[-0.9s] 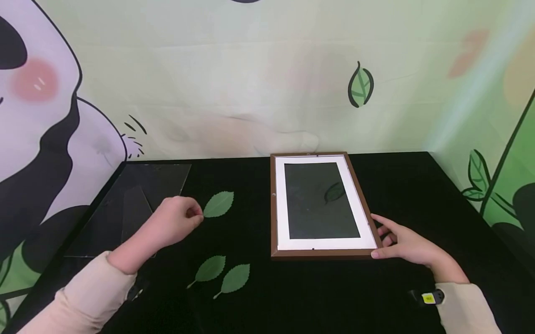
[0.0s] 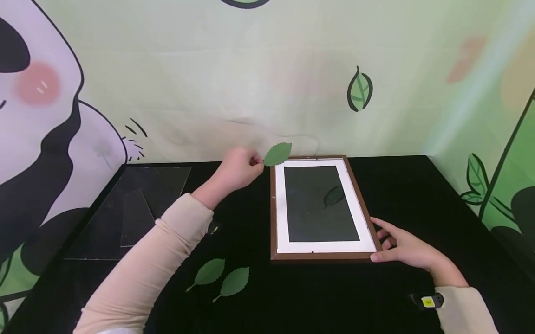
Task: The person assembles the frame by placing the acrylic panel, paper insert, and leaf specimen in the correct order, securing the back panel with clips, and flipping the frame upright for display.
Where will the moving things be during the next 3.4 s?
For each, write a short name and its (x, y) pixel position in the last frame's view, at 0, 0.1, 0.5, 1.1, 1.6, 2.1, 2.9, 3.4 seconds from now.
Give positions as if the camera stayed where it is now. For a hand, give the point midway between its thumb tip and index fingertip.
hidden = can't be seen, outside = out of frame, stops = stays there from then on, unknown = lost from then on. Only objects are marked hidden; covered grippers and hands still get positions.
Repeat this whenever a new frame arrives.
green leaf: (278, 154) (285, 154) (303, 158) (313, 169) (310, 175) stops
left hand: (260, 168) (266, 167) (285, 167) (296, 175) stops

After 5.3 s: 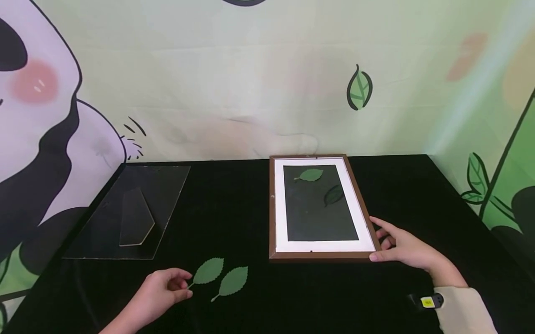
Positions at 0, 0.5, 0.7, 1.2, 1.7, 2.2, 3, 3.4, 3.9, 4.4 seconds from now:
green leaf: (208, 271) (210, 273) (210, 272) (210, 256) (260, 205) (305, 177) (325, 179) (328, 185) stops
left hand: (196, 277) (196, 279) (196, 278) (196, 261) (241, 214) (283, 187) (301, 190) (302, 190) (308, 194) (311, 195)

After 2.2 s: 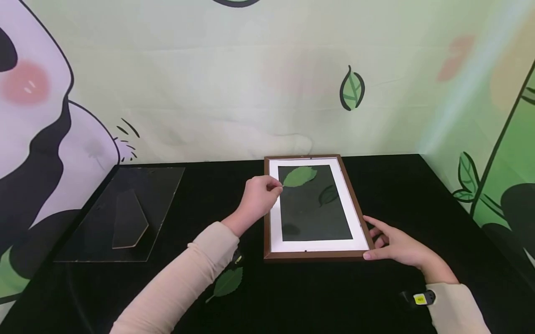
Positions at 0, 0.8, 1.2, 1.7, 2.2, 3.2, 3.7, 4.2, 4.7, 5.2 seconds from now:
green leaf: (299, 177) (320, 179) (322, 185) stops
left hand: (278, 187) (296, 190) (296, 190) (302, 194) (306, 195) (303, 183) (250, 226) (222, 267) (215, 287) (212, 291)

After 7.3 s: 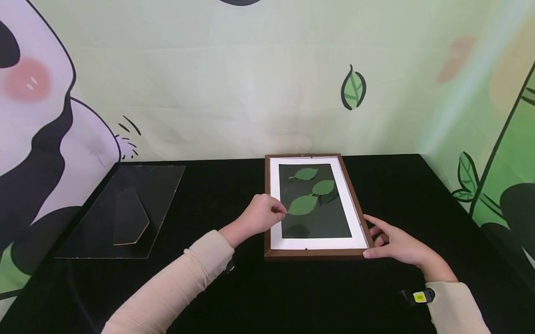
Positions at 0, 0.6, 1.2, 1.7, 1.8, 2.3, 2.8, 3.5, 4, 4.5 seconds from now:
left hand: (281, 210) (285, 210) (284, 212) (285, 212) (285, 211) (268, 199) (197, 197) (91, 209) (70, 225) (72, 229)

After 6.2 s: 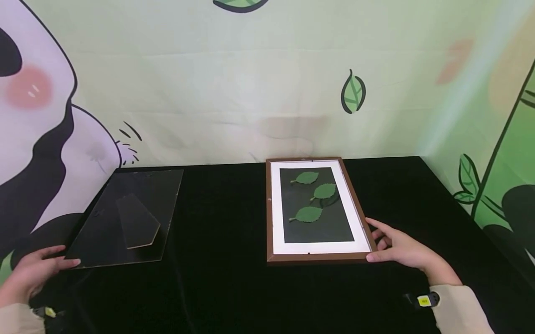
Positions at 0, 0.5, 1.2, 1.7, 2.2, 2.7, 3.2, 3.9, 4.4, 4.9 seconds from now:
black back panel with stand: hidden hidden (138, 215) (160, 211) (187, 207) (231, 200) (274, 202) (297, 200) (307, 196) (312, 186)
right hand: (355, 232) (355, 231) (355, 232) (355, 231) (356, 231) (360, 213) (343, 204) (341, 204) (343, 202) (346, 193)

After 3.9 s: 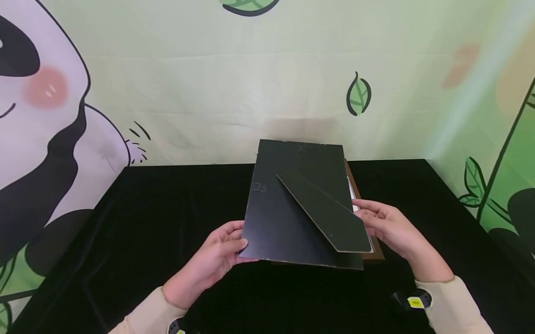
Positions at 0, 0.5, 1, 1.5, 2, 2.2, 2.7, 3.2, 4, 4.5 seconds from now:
black back panel with stand: (301, 199) (311, 196) (317, 186) (319, 182) (319, 184) (319, 185) (318, 186) (320, 189) (319, 196) (318, 197)
left hand: (249, 227) (260, 225) (265, 203) (271, 196) (274, 198) (274, 198) (275, 200) (276, 201) (275, 206) (274, 208)
right hand: (345, 204) (347, 202) (350, 193) (353, 188) (351, 188) (350, 189) (350, 191) (351, 196) (351, 200) (350, 201)

